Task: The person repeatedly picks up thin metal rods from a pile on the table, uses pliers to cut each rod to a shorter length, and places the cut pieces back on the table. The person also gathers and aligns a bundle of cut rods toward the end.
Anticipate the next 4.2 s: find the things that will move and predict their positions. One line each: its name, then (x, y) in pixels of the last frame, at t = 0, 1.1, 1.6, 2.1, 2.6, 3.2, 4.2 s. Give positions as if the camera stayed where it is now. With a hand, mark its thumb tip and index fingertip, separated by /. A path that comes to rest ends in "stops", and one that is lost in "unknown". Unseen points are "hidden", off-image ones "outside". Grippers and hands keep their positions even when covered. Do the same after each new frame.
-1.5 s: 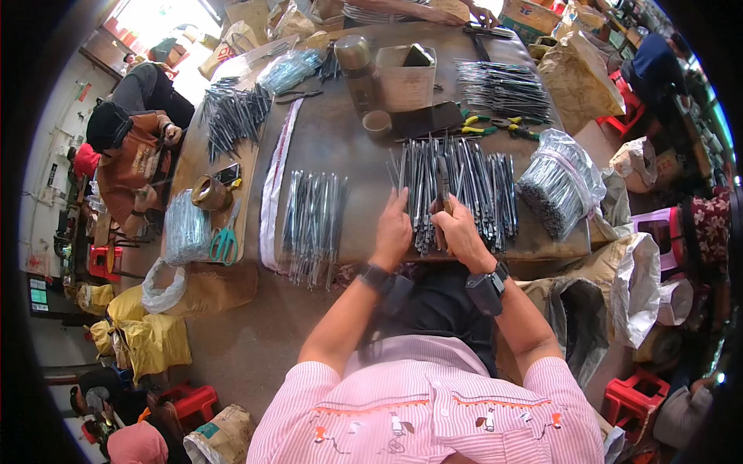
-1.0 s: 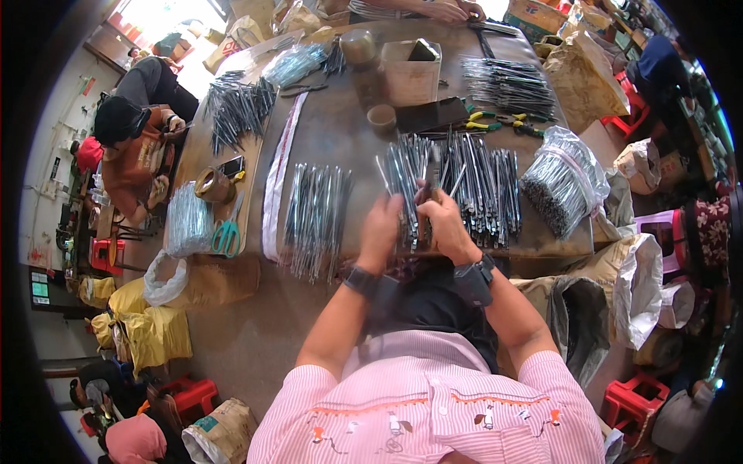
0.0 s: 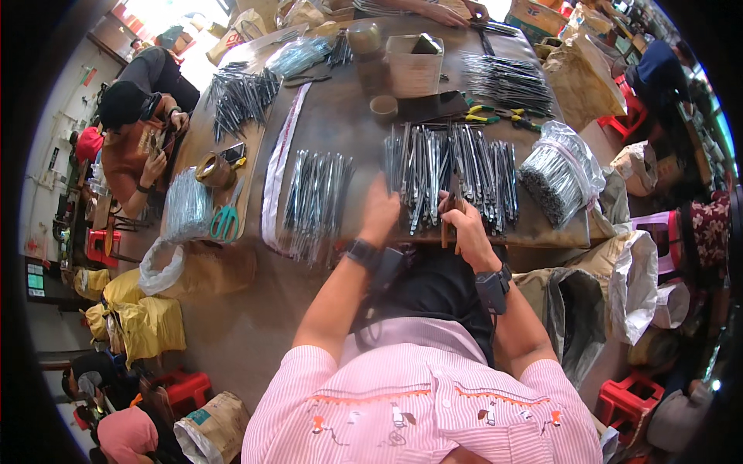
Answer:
brown-handled pliers: (453, 209) (486, 234) (493, 246) (540, 254) (578, 233) (575, 241) (558, 257)
flat grooved metal rod: hidden hidden hidden (379, 190) (394, 204) (393, 207) (428, 218)
left hand: (394, 190)/(380, 172) (424, 195)/(415, 188) (372, 200)/(374, 199) (370, 212)/(375, 206) (391, 241)/(391, 231) (389, 248)/(388, 237) (417, 258)/(423, 247)
right hand: (450, 210)/(441, 204) (481, 242)/(470, 236) (488, 254)/(478, 246) (545, 257)/(531, 251) (561, 225)/(558, 229) (569, 228)/(566, 229) (559, 242)/(558, 240)

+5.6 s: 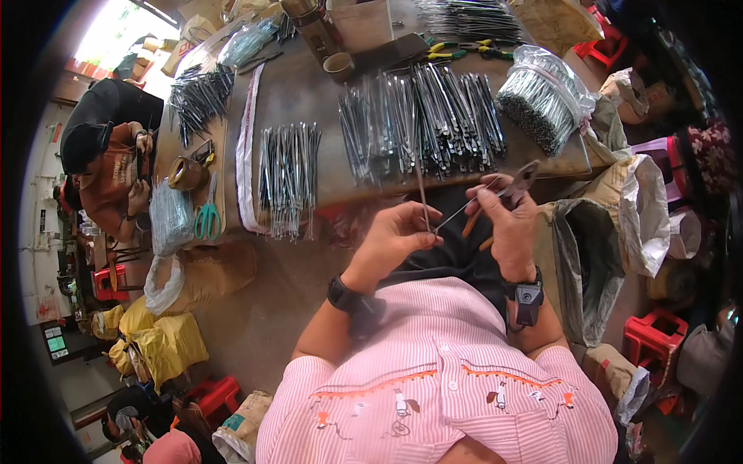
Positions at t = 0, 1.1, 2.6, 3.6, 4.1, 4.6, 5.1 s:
brown-handled pliers: (509, 197) (498, 220) (462, 216) (453, 212) (464, 203) (468, 212) (483, 210)
flat grooved metal rod: (423, 195) (480, 220) (481, 228) (445, 181) (294, 165) hidden hidden
thin metal wire rod: (461, 210) (468, 197) (459, 185) (442, 179) (296, 165) hidden hidden
flat grooved metal rod: hidden hidden hidden hidden hidden (349, 134) (365, 126)
left hand: (437, 239)/(440, 218) (448, 218)/(444, 209) (433, 213)/(438, 204) (414, 216)/(408, 201) (304, 190)/(297, 186) (372, 165)/(357, 161) (361, 157)/(364, 154)
right hand: (484, 190)/(484, 178) (497, 196)/(479, 200) (472, 243)/(454, 205) (463, 231)/(449, 205) (468, 231)/(453, 204) (470, 239)/(456, 205) (483, 235)/(471, 205)

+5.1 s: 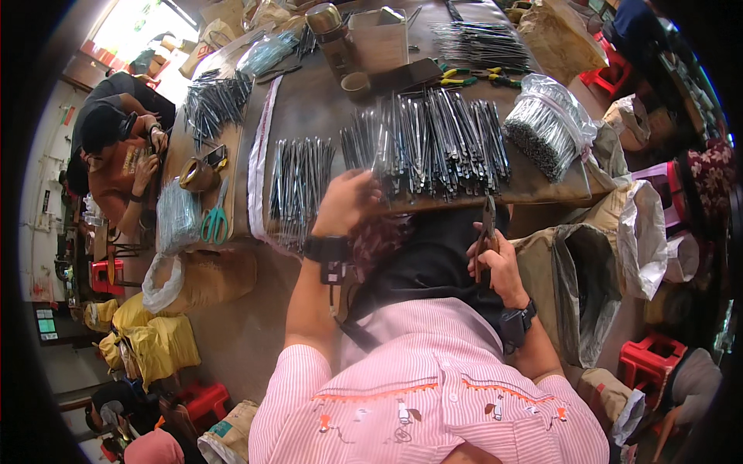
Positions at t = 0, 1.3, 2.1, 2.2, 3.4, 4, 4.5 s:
brown-handled pliers: (486, 232) (566, 166) (558, 200) (557, 202) (506, 222) (499, 221) (503, 248)
flat grooved metal rod: (378, 145) (402, 181) (414, 189) (420, 190) (442, 209) (460, 228) (484, 258)
thin metal wire rod: hidden hidden (565, 173) (564, 174) (467, 236) (476, 220) (471, 211)
left hand: (373, 175)/(376, 172) (395, 220)/(395, 208) (408, 235)/(409, 223) (412, 236)/(413, 225) (445, 261)/(452, 245) (447, 235)/(452, 241) (443, 238)/(447, 230)
right hand: (485, 256)/(474, 227) (549, 164)/(554, 175) (558, 178)/(554, 181) (555, 181)/(552, 183) (486, 220)/(486, 209) (472, 222)/(473, 216) (510, 232)/(493, 232)

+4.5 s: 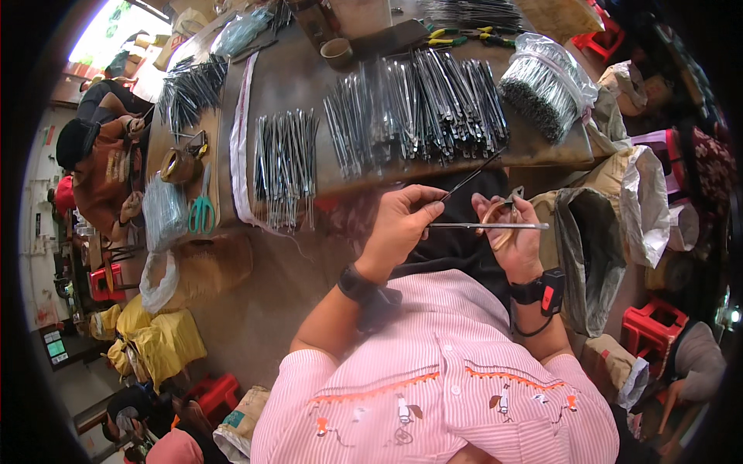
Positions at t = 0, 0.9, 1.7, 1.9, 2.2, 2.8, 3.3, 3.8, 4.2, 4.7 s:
brown-handled pliers: (506, 215) (477, 210) (477, 210) (466, 195) (460, 192) (468, 196) (478, 199) (559, 176) (564, 148) (581, 150)
flat grooved metal rod: (488, 226) (497, 239) (498, 196) (460, 170) (307, 150) hidden hidden hidden hidden hidden
thin metal wire rod: (470, 176) (479, 179) (465, 177) (450, 169) (305, 151) hidden hidden hidden hidden hidden
flat grooved metal rod: hidden hidden hidden hidden hidden hidden (333, 130) (340, 146) (356, 146) (345, 157)
left hand: (442, 206)/(446, 197) (443, 208)/(451, 197) (438, 207)/(438, 191) (423, 207)/(416, 191) (334, 173)/(329, 166) (343, 166)/(334, 164) (344, 161)/(339, 162) (342, 181)/(342, 165) (356, 190)/(356, 170) (349, 197)/(347, 180)
right hand: (513, 197)/(495, 198) (490, 229)/(477, 195) (483, 223)/(477, 211) (474, 215)/(467, 204) (463, 216)/(454, 201) (469, 226)/(455, 212) (479, 228)/(466, 215) (561, 176)/(550, 167) (554, 134)/(551, 136) (567, 134)/(565, 140)

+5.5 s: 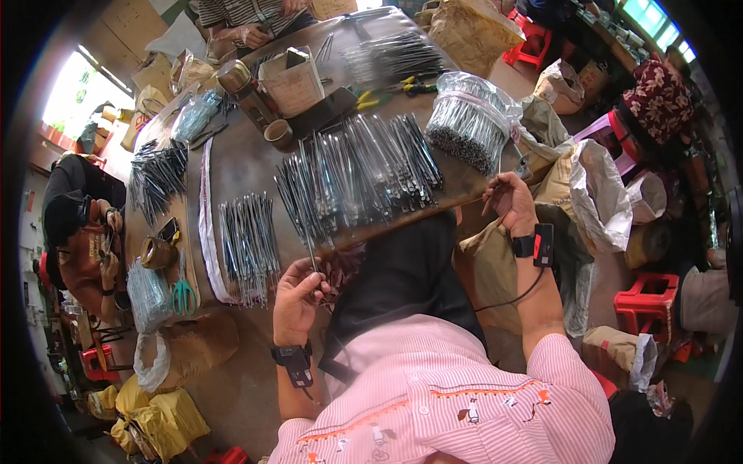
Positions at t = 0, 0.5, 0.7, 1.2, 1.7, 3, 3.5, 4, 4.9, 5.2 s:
brown-handled pliers: (509, 183) (503, 163) (507, 190) (471, 210) (442, 228) (444, 225) (450, 246) (427, 251) (426, 251) (408, 248)
flat grooved metal rod: (310, 241) (321, 237) (328, 236) (354, 244) (367, 241) (401, 263) (448, 268) (443, 267) (411, 224) (311, 223)
thin metal wire rod: (500, 162) (503, 145) (497, 165) (451, 221) (426, 238) (430, 224) (422, 232) (420, 224) (408, 223) (309, 224)
left hand: (315, 273)/(314, 258) (323, 275)/(327, 258) (329, 275)/(331, 259) (362, 277)/(361, 264) (388, 270)/(384, 261) (399, 253)/(401, 259) (404, 260)/(406, 249) (394, 256)/(398, 246) (390, 252)/(385, 245) (320, 247)/(316, 241)
right hand: (502, 172)/(497, 176) (505, 149)/(502, 153) (496, 169)/(496, 171) (453, 218)/(454, 212) (406, 250)/(410, 242) (417, 241)/(416, 236) (450, 269)/(432, 258) (444, 277)/(421, 241) (434, 267)/(427, 257) (419, 270)/(406, 256)

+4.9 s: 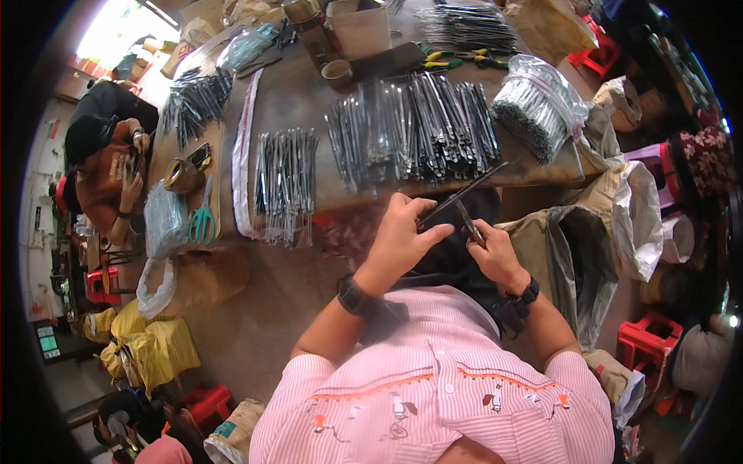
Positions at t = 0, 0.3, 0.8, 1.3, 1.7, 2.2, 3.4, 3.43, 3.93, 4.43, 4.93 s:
brown-handled pliers: (469, 224) (452, 216) (463, 216) (463, 221) (474, 222) (548, 190) (529, 204) (529, 202) (492, 201) (472, 204) (482, 199)
flat grooved metal rod: (464, 191) (359, 168) (298, 158) hidden hidden hidden hidden hidden hidden hidden hidden
thin metal wire rod: (462, 190) (357, 169) (296, 159) hidden hidden hidden hidden hidden hidden hidden hidden
flat grooved metal rod: hidden hidden hidden (334, 136) (343, 152) (338, 175) (387, 181) (389, 181) (417, 190) (409, 193) (429, 193)
thin metal wire rod: hidden hidden hidden hidden hidden hidden (534, 173) (535, 172) (485, 195) (469, 198) (455, 209)
left hand: (437, 215)/(433, 206) (364, 194)/(360, 188) (308, 184)/(300, 182) (342, 164)/(339, 165) (342, 182)/(340, 174) (344, 212)/(340, 202) (397, 231)/(396, 221) (399, 232)/(397, 224) (431, 241)/(429, 233) (429, 231)/(424, 224) (433, 251)/(441, 231)
right hand: (473, 242)/(468, 230) (458, 242)/(448, 224) (464, 242)/(451, 225) (463, 248)/(451, 232) (475, 242)/(466, 233) (542, 180)/(540, 179) (534, 176)/(531, 178) (535, 179)/(532, 181) (468, 204)/(473, 197) (445, 211)/(450, 203) (463, 203)/(460, 195)

